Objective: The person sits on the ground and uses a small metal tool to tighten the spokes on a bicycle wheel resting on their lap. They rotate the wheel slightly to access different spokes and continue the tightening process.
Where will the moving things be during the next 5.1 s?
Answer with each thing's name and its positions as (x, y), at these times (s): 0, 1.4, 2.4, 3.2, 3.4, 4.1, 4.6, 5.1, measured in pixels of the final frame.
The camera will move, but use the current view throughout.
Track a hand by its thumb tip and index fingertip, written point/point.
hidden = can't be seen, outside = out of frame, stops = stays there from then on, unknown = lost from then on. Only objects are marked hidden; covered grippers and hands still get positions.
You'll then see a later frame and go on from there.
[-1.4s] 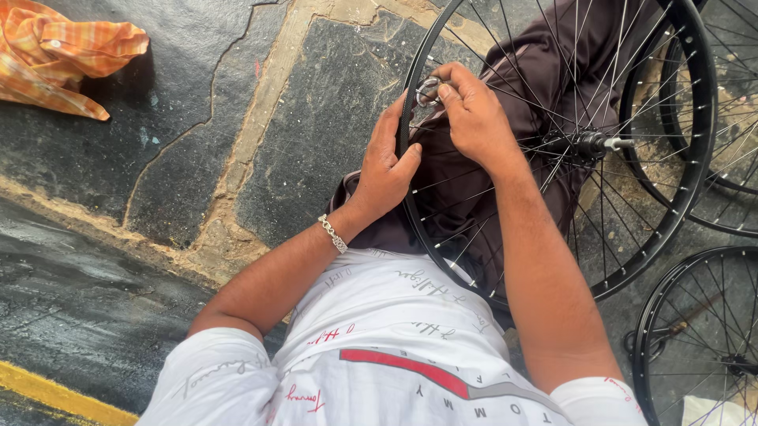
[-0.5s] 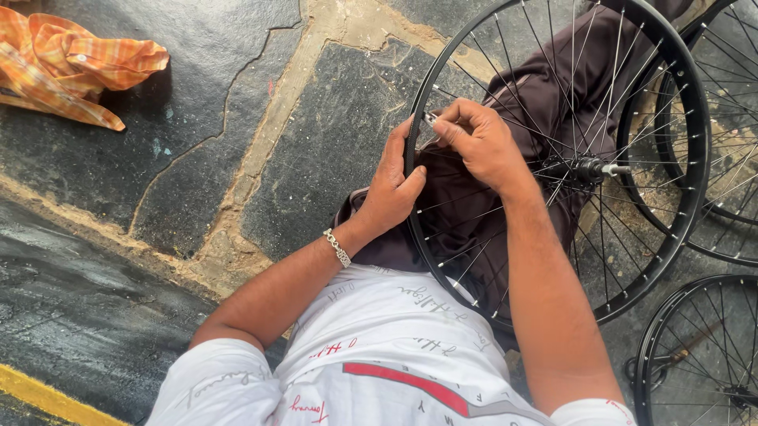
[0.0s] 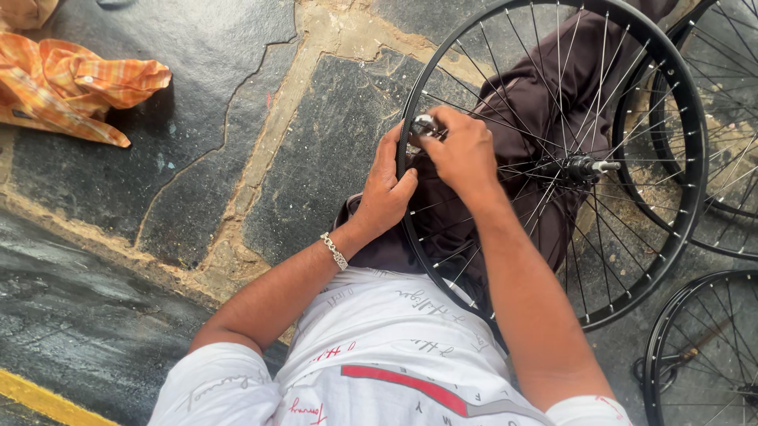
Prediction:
black spoked bicycle wheel: (557, 166) (556, 162) (549, 165) (549, 163) (548, 163) (546, 165) (543, 164) (537, 167)
small round metal spoke wrench: (424, 125) (436, 117) (420, 160) (421, 164) (422, 160) (423, 138) (425, 132) (438, 98)
left hand: (411, 174)/(403, 122) (415, 174)/(404, 115) (413, 181)/(401, 139) (413, 182)/(403, 138) (413, 182)/(403, 137) (419, 210)/(398, 152) (417, 221)/(397, 165) (408, 182)/(402, 122)
right hand: (422, 136)/(430, 120) (431, 122)/(444, 124) (424, 150)/(421, 152) (426, 151)/(429, 165) (417, 168)/(424, 160) (416, 147)/(431, 131) (414, 133)/(434, 131) (436, 101)/(445, 95)

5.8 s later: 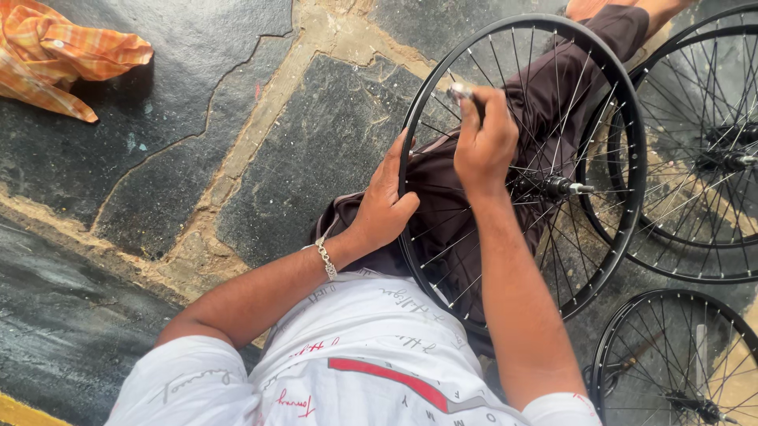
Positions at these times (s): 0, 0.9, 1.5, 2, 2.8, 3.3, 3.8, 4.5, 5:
small round metal spoke wrench: (462, 93) (433, 119) (435, 120) (430, 126) (425, 153) stops
right hand: (467, 98)/(470, 96) (443, 114)/(441, 105) (432, 125)/(441, 118) (429, 134)/(437, 117) (427, 138)/(428, 141) (426, 146)/(431, 150) (429, 165)/(427, 161) (426, 154)/(432, 152) (429, 172)/(432, 162)

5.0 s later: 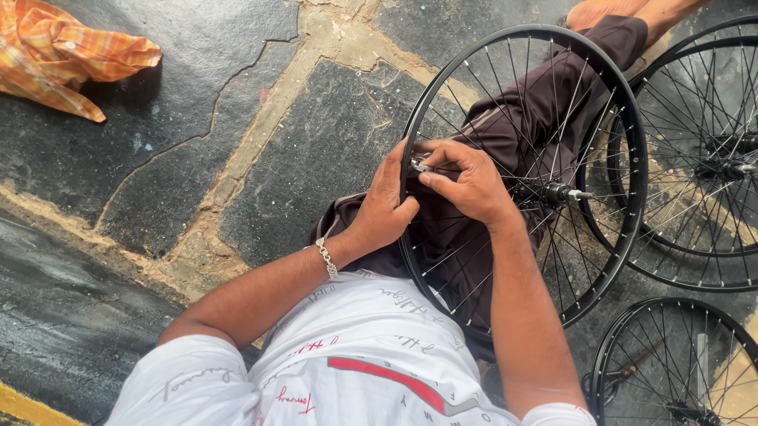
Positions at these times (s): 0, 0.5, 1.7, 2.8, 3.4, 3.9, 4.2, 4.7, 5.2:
small round metal spoke wrench: (419, 166) (421, 164) (429, 139) (421, 136) (430, 138) (414, 153) (415, 159) stops
left hand: (408, 201)/(405, 135) (407, 198)/(405, 133) (409, 172)/(422, 111) (403, 200)/(399, 157) (402, 193)/(400, 153) stops
right hand: (426, 181)/(429, 171) (421, 165)/(425, 149) (427, 142)/(440, 138) (412, 150)/(432, 151) (426, 143)/(437, 138) (422, 155)/(422, 150) stops

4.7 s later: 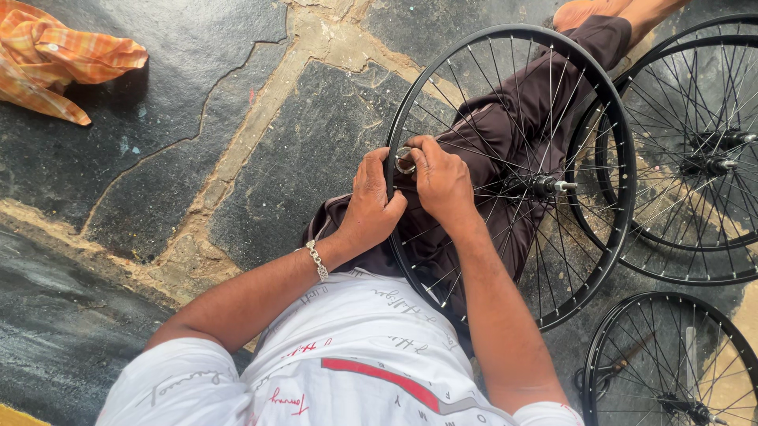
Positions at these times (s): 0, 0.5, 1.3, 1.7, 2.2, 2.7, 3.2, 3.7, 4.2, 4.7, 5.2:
right hand: (415, 149)/(410, 145) (413, 149)/(409, 148) (406, 175)/(408, 167) (408, 168)/(408, 152) (403, 177)/(409, 152) (411, 171)/(414, 171) (402, 177)/(405, 143) (402, 179)/(403, 151) (406, 166)/(411, 158) (407, 164)/(402, 148) (407, 161)/(413, 158)

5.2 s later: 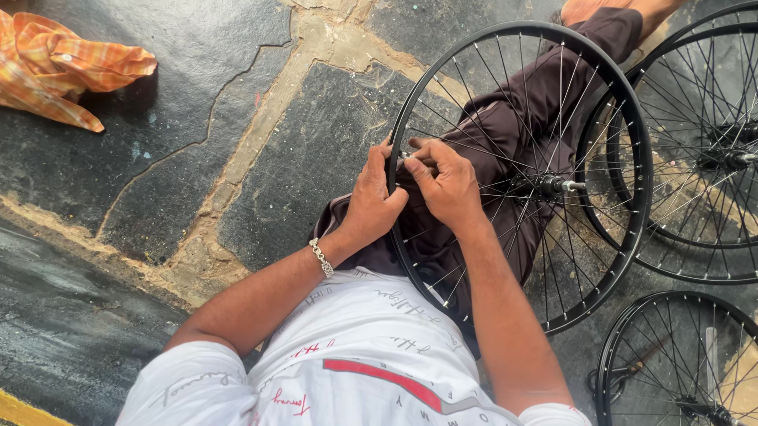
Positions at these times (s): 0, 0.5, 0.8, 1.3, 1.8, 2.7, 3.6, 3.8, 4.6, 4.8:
small round metal spoke wrench: (406, 155) (417, 144) (435, 114) (407, 159) (407, 158) (407, 160) (411, 164) (413, 163) (412, 155) (431, 126)
left hand: (398, 189)/(393, 156) (401, 172)/(396, 127) (402, 160)/(397, 120) (401, 179)/(389, 153) (400, 179)/(391, 153) (399, 180)/(392, 158) (398, 183)/(392, 154) (401, 182)/(397, 153) (400, 177)/(395, 150) (416, 144)/(411, 116)
right hand: (409, 159)/(415, 156) (415, 159)/(424, 138) (435, 119)/(444, 118) (413, 146)/(414, 145) (412, 144)/(414, 146) (413, 164)/(413, 166) (413, 168)/(415, 158) (412, 177)/(417, 164) (410, 162)/(421, 154) (431, 133)/(438, 124)

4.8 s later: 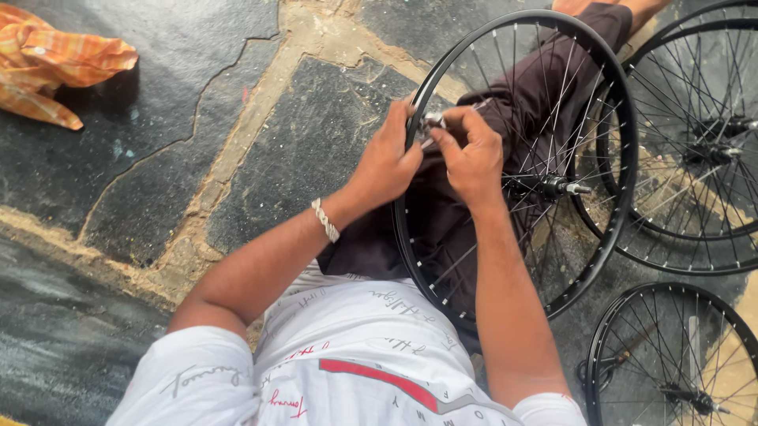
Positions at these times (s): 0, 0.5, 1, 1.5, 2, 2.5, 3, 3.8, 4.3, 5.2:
small round metal spoke wrench: (432, 122) (425, 116) (439, 123) (417, 144) (416, 143) (416, 143) (414, 144) (416, 149) (415, 143) (416, 151)
left hand: (415, 140)/(412, 111) (404, 178)/(398, 142) (404, 179)/(397, 135) (404, 181)/(400, 138) (406, 180)/(400, 136) (408, 181)/(398, 137) (409, 181)/(397, 135) (403, 186)/(399, 137) stops
right hand: (432, 129)/(439, 120) (426, 119)/(435, 118) (438, 132)/(447, 125) (420, 146)/(424, 136) (424, 136)/(422, 125) (426, 137)/(426, 134) (424, 140)/(424, 136) (420, 152)/(415, 132) (413, 155)/(420, 144) (413, 158)/(417, 146)

